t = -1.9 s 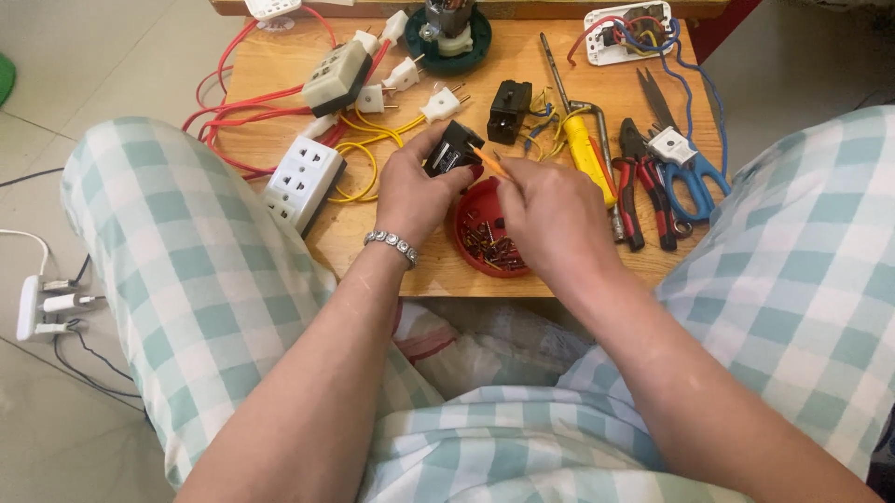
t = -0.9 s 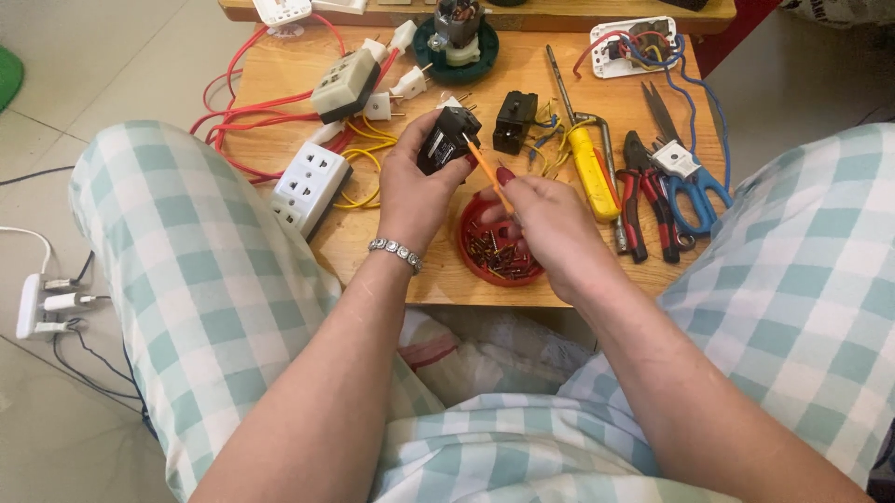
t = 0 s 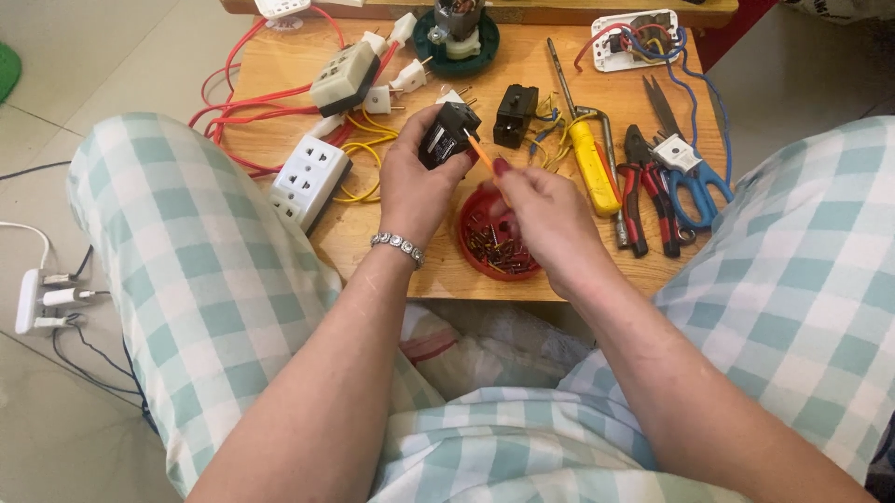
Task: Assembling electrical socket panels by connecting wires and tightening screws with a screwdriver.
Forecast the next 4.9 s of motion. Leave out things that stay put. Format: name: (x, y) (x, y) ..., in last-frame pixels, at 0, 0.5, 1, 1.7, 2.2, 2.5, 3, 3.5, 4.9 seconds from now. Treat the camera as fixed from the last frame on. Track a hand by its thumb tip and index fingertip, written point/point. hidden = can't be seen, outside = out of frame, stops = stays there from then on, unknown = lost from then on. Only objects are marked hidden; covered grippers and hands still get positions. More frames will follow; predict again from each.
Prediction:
left hand: (469, 153)/(443, 104) (467, 156)/(443, 106) (470, 157)/(446, 108) (471, 158)/(446, 107) (470, 161)/(448, 109) (468, 163)/(446, 112) (470, 165)/(448, 113) (475, 170)/(457, 119) (478, 169)/(461, 115)
right hand: (502, 171)/(492, 192) (496, 192)/(507, 178) (496, 190)/(500, 188) (511, 183)/(495, 194) (508, 183)/(493, 202) (505, 189)/(501, 191) (508, 190)/(504, 192) (510, 184)/(497, 195) (504, 176)/(483, 192)

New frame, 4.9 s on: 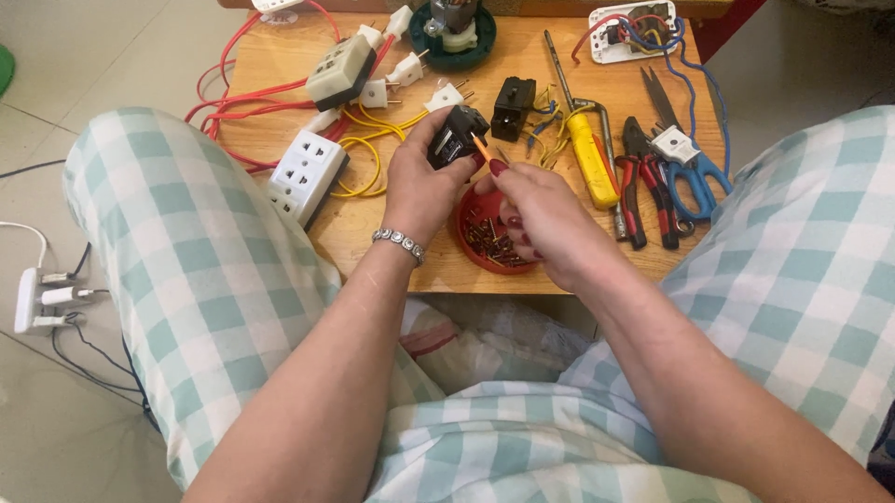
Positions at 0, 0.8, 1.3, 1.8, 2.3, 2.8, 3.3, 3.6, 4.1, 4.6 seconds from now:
small orange screwdriver: (489, 158) (488, 159) (489, 158) (496, 160) (530, 138) (491, 139) (509, 128) (513, 132) (522, 204) (526, 164)
left hand: (474, 164)/(456, 110) (474, 166)/(463, 109) (474, 167)/(464, 112) (475, 167)/(467, 109) (470, 146)/(442, 98) (470, 159)/(458, 93) (473, 161)/(460, 96) (470, 152)/(445, 95) (467, 125)/(443, 113) (493, 153)/(468, 123)
right hand: (499, 171)/(479, 187) (499, 172)/(484, 200) (504, 176)/(486, 203) (500, 164)/(497, 196) (517, 151)/(505, 169) (513, 156)/(492, 138) (526, 149)/(513, 146) (522, 152)/(509, 155) (503, 159)/(490, 172) (527, 140)/(518, 167)

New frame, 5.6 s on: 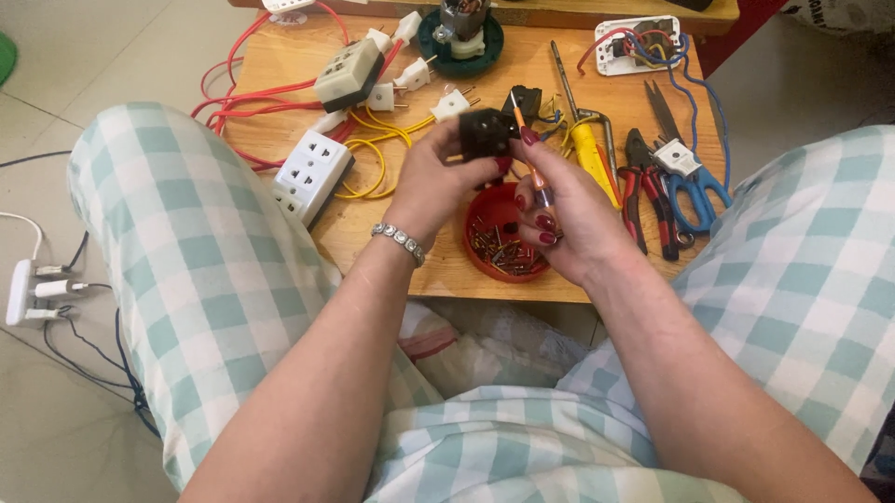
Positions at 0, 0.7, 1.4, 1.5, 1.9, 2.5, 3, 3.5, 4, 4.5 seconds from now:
black plastic socket block: (485, 136) (454, 133) stops
small orange screwdriver: (533, 165) (525, 166) (517, 148) (516, 148) (510, 151) (501, 159) stops
left hand: (506, 166)/(478, 116) (480, 153)/(450, 120) (481, 159)/(453, 122) (481, 160)/(453, 123) (476, 163)/(448, 120) (474, 169)/(451, 121) (474, 173)/(458, 116) (475, 168)/(458, 104) stops
right hand: (527, 130)/(508, 145) (518, 139)/(503, 150) (511, 157)/(509, 155) (511, 160)/(512, 157) (516, 177)/(508, 161) (512, 181)/(500, 171) (519, 181)/(513, 170) (511, 185)/(522, 173) (508, 187)/(516, 179) (521, 177)/(514, 184)

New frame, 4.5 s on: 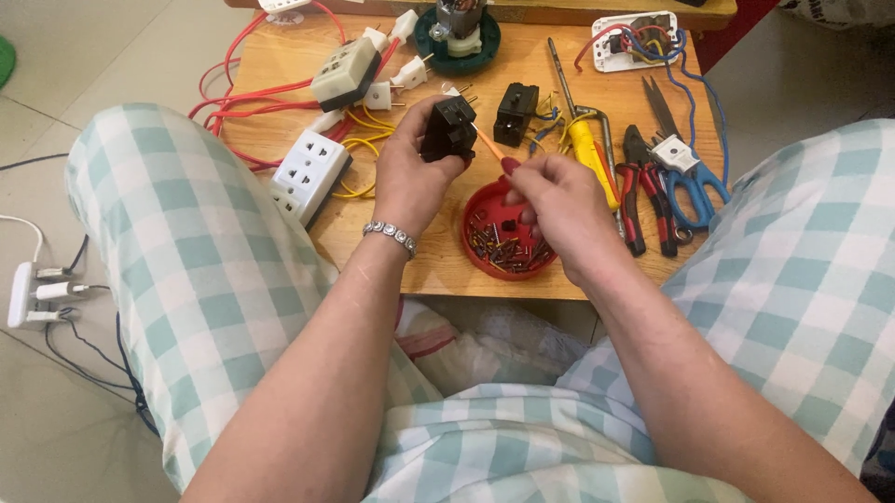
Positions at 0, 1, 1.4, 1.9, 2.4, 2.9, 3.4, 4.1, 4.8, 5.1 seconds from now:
left hand: (468, 165)/(453, 99) (467, 168)/(454, 104) (462, 168)/(449, 105) (461, 171)/(448, 110) (459, 172)/(446, 112) (458, 175)/(445, 112) (465, 172)/(452, 111) (465, 179)/(463, 113) (469, 172)/(450, 116) (468, 162)/(440, 127)
right hand: (516, 174)/(510, 181) (519, 169)/(506, 189) (518, 176)/(505, 185) (516, 172)/(502, 191) (505, 179)/(505, 180) (495, 189)/(509, 180) (513, 178)/(509, 181) (514, 174)/(506, 195) (505, 185)/(500, 184) (504, 185)/(496, 172)

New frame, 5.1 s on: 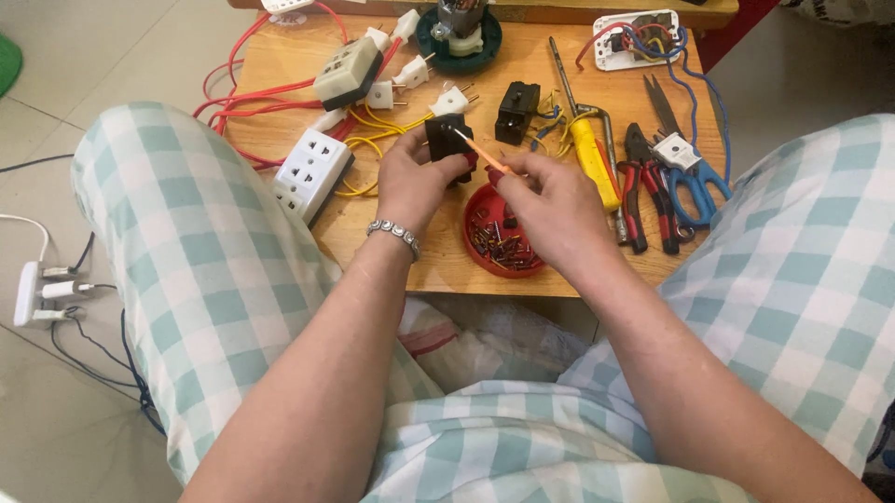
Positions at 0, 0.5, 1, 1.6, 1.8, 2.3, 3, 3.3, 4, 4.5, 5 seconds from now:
left hand: (469, 162)/(442, 128) (470, 171)/(449, 130) (464, 175)/(448, 128) (467, 177)/(453, 125) (468, 176)/(454, 128) (469, 173)/(450, 124) (465, 173)/(443, 123) (464, 178)/(447, 128) stops
right hand: (506, 185)/(497, 172) (504, 187)/(496, 179) (505, 188)/(494, 185) (508, 189)/(519, 180) (519, 181)/(505, 203) (513, 179)/(505, 197) (507, 191)/(514, 175) (489, 192)/(507, 179) (523, 182)/(510, 190) (516, 183)/(504, 195) (499, 192)/(508, 176)

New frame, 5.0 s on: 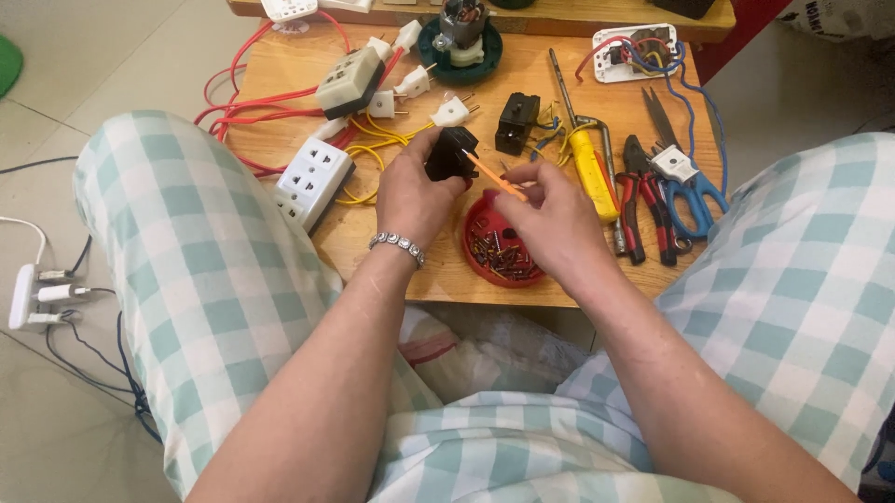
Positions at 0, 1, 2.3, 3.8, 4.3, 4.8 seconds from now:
black plastic socket block: (452, 154) (456, 154) (459, 155) (468, 157) stops
left hand: (460, 185)/(446, 135) (464, 186)/(451, 133) (468, 189)/(459, 136) (473, 197)/(475, 142) stops
right hand: (500, 202)/(509, 185) (513, 196)/(506, 201) (505, 189)/(504, 197) (498, 193)/(493, 212) (507, 195)/(494, 210) (508, 192)/(486, 208)

